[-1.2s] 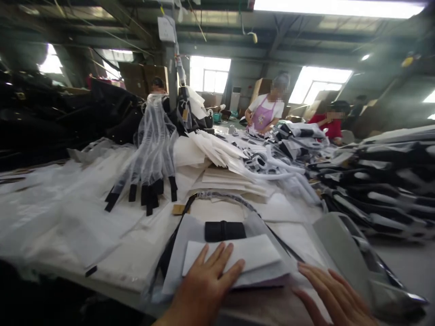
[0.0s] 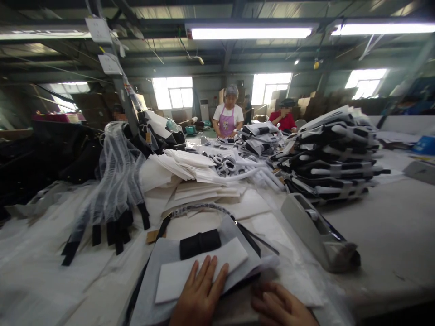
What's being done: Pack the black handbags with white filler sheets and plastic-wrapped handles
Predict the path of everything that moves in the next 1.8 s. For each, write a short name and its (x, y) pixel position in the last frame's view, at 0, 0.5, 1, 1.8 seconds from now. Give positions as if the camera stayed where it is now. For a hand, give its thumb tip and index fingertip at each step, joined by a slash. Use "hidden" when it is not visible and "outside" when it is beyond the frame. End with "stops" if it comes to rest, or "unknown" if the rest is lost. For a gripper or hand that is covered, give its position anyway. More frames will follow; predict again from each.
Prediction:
black handbag with white filler sheets: (201, 260) (199, 263) (195, 249) (193, 244)
translucent white wrapping strip: (263, 259) (256, 259) (225, 236) (224, 229)
left hand: (206, 285)/(226, 267) (198, 288)/(220, 265) (185, 272)/(192, 246) (177, 267)/(185, 238)

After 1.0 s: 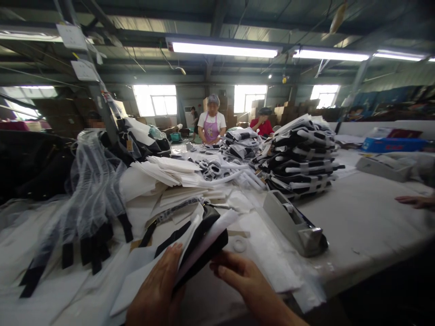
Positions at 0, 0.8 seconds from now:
left hand: (173, 278)/(178, 250) (164, 274)/(171, 242)
right hand: (223, 273)/(210, 257) (252, 235)/(248, 238)

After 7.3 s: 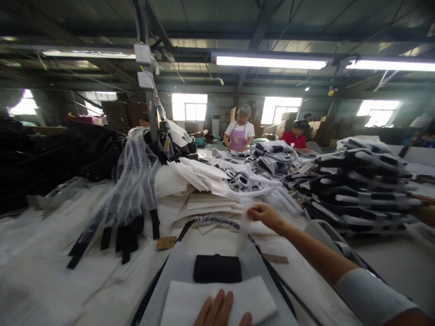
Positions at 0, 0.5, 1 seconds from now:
translucent white wrapping strip: (244, 231) (246, 248) (253, 298)
right hand: (244, 210)/(246, 213) (255, 249)/(251, 253) outside

